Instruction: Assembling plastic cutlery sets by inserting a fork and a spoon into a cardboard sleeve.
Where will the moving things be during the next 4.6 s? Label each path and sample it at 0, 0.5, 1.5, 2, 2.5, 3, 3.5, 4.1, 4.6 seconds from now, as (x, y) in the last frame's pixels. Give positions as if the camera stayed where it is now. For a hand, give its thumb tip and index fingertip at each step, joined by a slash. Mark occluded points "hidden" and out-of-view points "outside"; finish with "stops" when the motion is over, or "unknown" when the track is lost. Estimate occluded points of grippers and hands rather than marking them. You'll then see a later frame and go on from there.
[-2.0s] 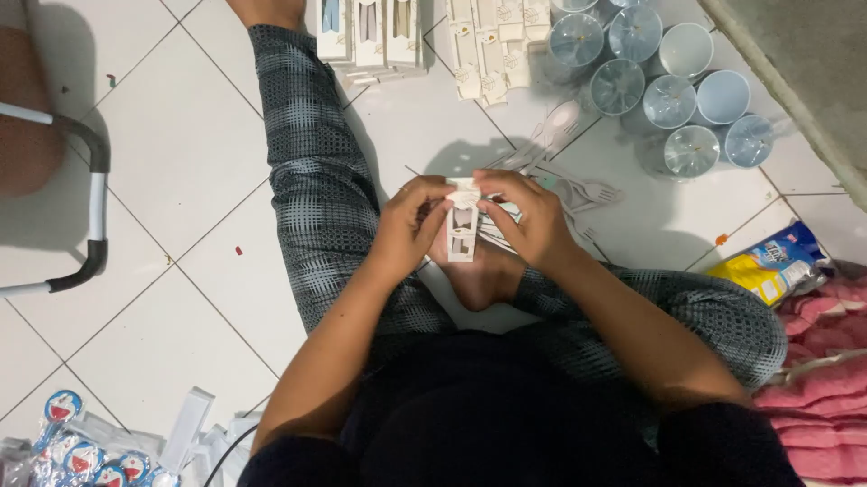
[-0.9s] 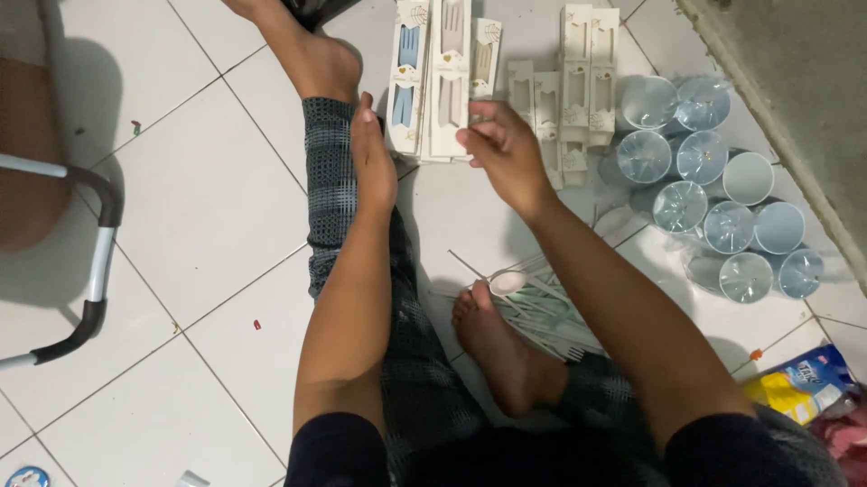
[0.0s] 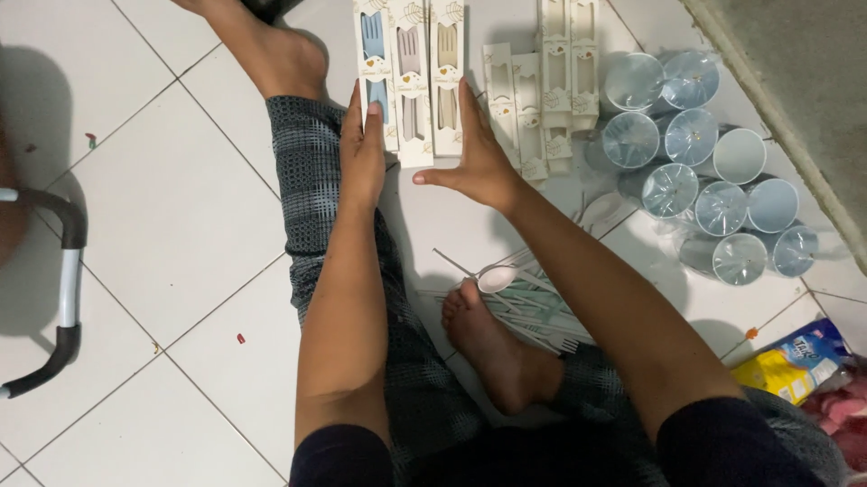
cream cardboard window sleeve: hidden hidden (571, 431) (570, 402) (519, 443) (510, 396) (469, 338) (503, 355) (542, 395)
left hand: (373, 103)/(357, 81) (361, 103)/(346, 86) (572, 421)/(550, 322) (597, 453)/(570, 365) (563, 458)/(538, 406) (544, 397)/(527, 367) (488, 324)/(481, 315) (513, 339)/(515, 321) (549, 369)/(565, 357)
right hand: (412, 179)/(466, 82) (470, 134)/(503, 87) (607, 442)/(592, 405) outside/(604, 465) (477, 405)/(465, 377) (493, 368)/(485, 340) (556, 270)/(545, 248) (622, 202)/(619, 211) (765, 276)/(748, 280)

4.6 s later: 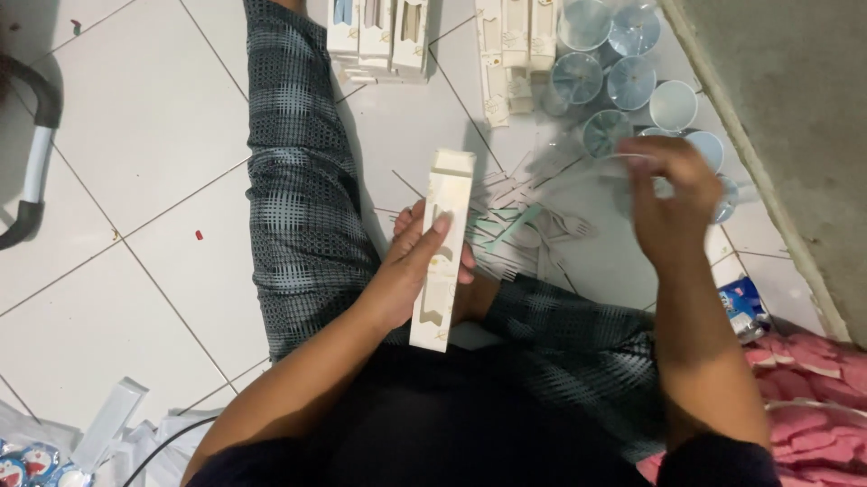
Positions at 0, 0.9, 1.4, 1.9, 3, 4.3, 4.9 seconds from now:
cream cardboard window sleeve: (442, 252) (498, 294) (464, 298) (445, 275) (448, 291) (488, 315) (493, 319)
pale pink plastic spoon: (596, 164) (539, 267) (515, 254) (472, 222) (471, 226) hidden hidden
pale pink plastic fork: hidden hidden hidden hidden (527, 181) (537, 259) (537, 267)
left hand: (446, 220)/(468, 226) (516, 304)/(506, 283) (495, 276)/(494, 275) (474, 239)/(474, 247) (472, 249)/(473, 257) (514, 281)/(517, 281) (521, 297)/(523, 290)
right hand: (636, 151)/(626, 160) (553, 264)/(533, 265) (529, 248)/(511, 229) (571, 163)/(567, 148) (565, 184)/(560, 174) (552, 254)/(533, 225) (550, 259)/(549, 246)

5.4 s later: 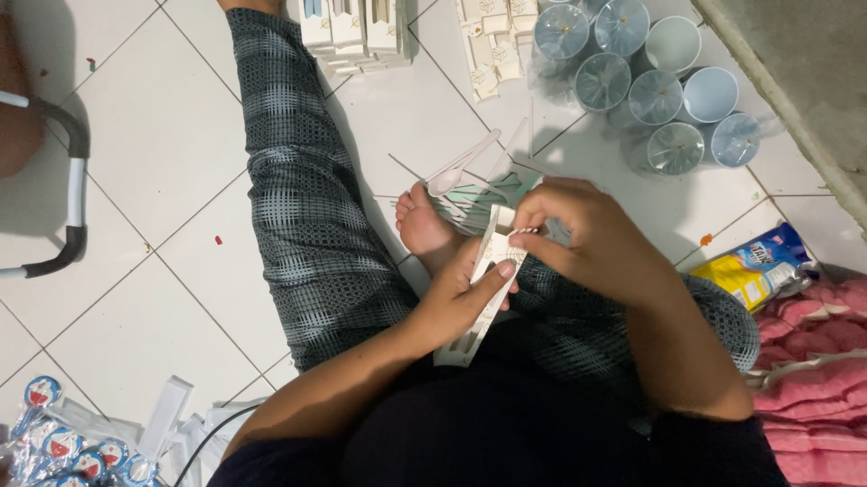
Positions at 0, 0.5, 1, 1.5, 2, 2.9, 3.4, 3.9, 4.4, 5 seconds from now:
cream cardboard window sleeve: (481, 287) (482, 288) (496, 288) (490, 291) (490, 291) (489, 293) (490, 289) (458, 260) (447, 246) (449, 244)
pale pink plastic fork: (520, 234) hidden hidden hidden hidden hidden hidden (458, 252) (445, 235) (447, 236)
left hand: (510, 265)/(513, 256) (513, 267)/(516, 262) (530, 275)/(531, 264) (523, 273)/(520, 270) (527, 284)/(527, 273) (519, 277)/(519, 270) (522, 279)/(520, 269) (474, 235)/(475, 239) (458, 219)/(459, 222) (460, 219)/(460, 219)
right hand: (518, 238)/(510, 225) (520, 239)/(512, 234) (531, 226)/(544, 210) (510, 265)/(509, 237) (517, 272)/(516, 245) (508, 273)/(499, 240) (505, 255)/(482, 186) (605, 107)/(622, 79) (532, 143)/(537, 123) (536, 154)/(547, 141)

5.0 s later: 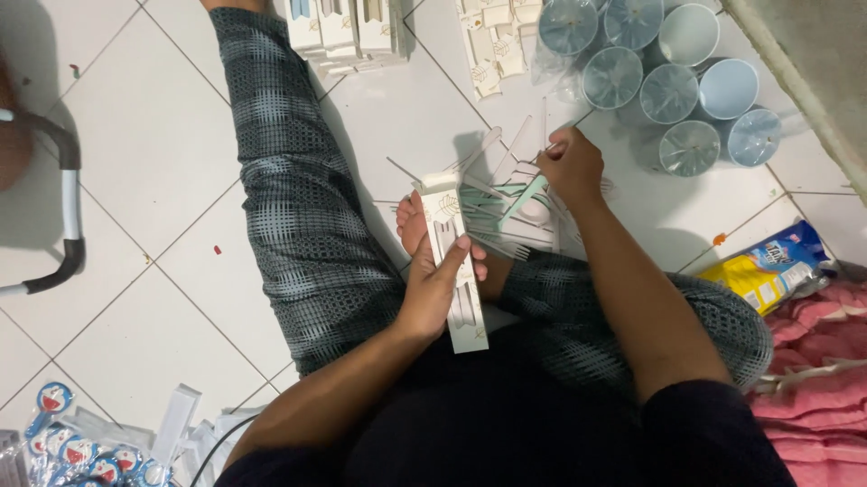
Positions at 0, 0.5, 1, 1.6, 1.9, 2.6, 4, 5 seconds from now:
cream cardboard window sleeve: (454, 262) (444, 286) (449, 307) (470, 328) (459, 307) (455, 313) (472, 289) (410, 241)
pale pink plastic fork: (451, 254) (441, 277) hidden hidden hidden hidden hidden hidden
pale pink plastic chopstick: (546, 124) (547, 152) (579, 317) (573, 374) (557, 340) hidden hidden hidden
left hand: (465, 237)/(465, 235) (461, 269)/(448, 249) (467, 332)/(455, 284) (465, 305)/(492, 296) (468, 318)/(473, 283) (474, 324)/(471, 288) (481, 302)/(474, 263) (433, 246)/(424, 226)
right hand: (543, 156)/(554, 141) (544, 149)/(550, 136) (673, 327)/(630, 300) (590, 373)/(592, 372) (595, 367)/(554, 328) (536, 335)/(545, 334) (537, 323)/(535, 290) (504, 186)/(499, 184)

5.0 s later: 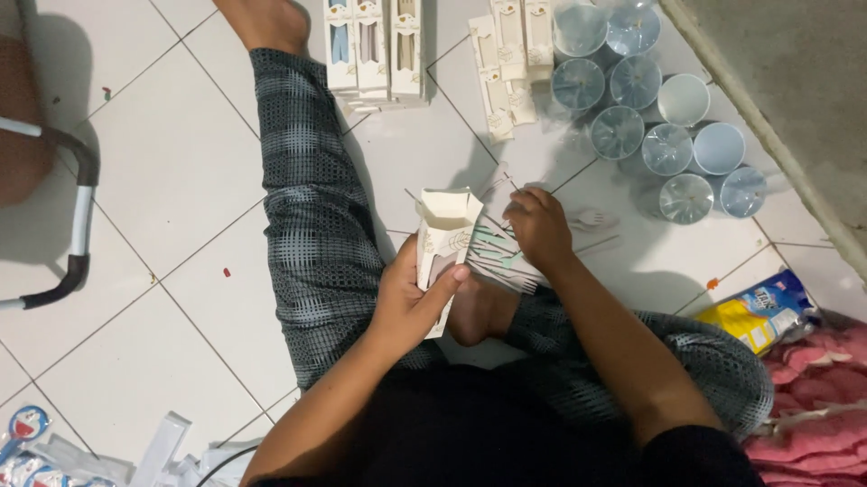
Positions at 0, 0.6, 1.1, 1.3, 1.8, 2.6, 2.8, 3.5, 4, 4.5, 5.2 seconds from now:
cream cardboard window sleeve: (442, 260) (440, 280) (486, 293) (515, 308) (542, 336) (546, 380) (547, 399) (544, 402) (530, 391) (525, 385) (535, 360)
pale pink plastic chopstick: hidden hidden (604, 229) (617, 251) (781, 396) (701, 424) outside outside outside outside hidden
left hand: (464, 265)/(454, 247) (461, 292)/(449, 263) (497, 327)/(487, 291) (523, 341)/(515, 307) (551, 369)/(541, 328) (556, 392)/(550, 355) (548, 397)/(548, 360) (546, 394)/(546, 361) (531, 389)/(536, 358) (528, 377)/(531, 354) (560, 389)/(544, 332)
right hand: (512, 218)/(507, 216) (542, 232)/(534, 227) (611, 249)/(606, 224) (615, 279)/(615, 246) (753, 383)/(817, 388) (669, 417)/(709, 415) (680, 466)/outside outside outside outside (662, 467)/(641, 466)

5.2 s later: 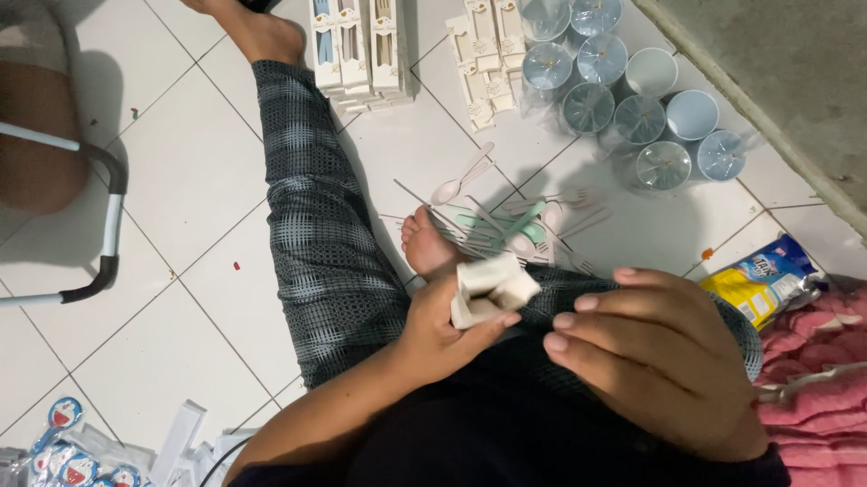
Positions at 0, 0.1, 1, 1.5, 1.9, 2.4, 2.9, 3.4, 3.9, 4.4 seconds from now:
cream cardboard window sleeve: (488, 294) (482, 284) (509, 306) (507, 308) (509, 311) (508, 309) (502, 311) (502, 317) (501, 310) (490, 308)
left hand: (512, 319)/(496, 267) (515, 312)/(502, 290) (540, 319)/(536, 289) (545, 317)/(541, 289) (544, 324)/(542, 300) (542, 318)/(536, 292) (536, 316)/(528, 297) (522, 311)/(513, 267) (505, 294)/(494, 243) (488, 298)/(489, 244)
right hand: (570, 342)/(552, 344) (529, 344)/(531, 328) (519, 292)/(518, 257) (512, 295)/(509, 244) (509, 286)/(511, 254) (505, 279)/(521, 269) (499, 269)/(522, 269) (498, 273)/(514, 268) (503, 268)/(500, 254) (532, 262)/(500, 218)

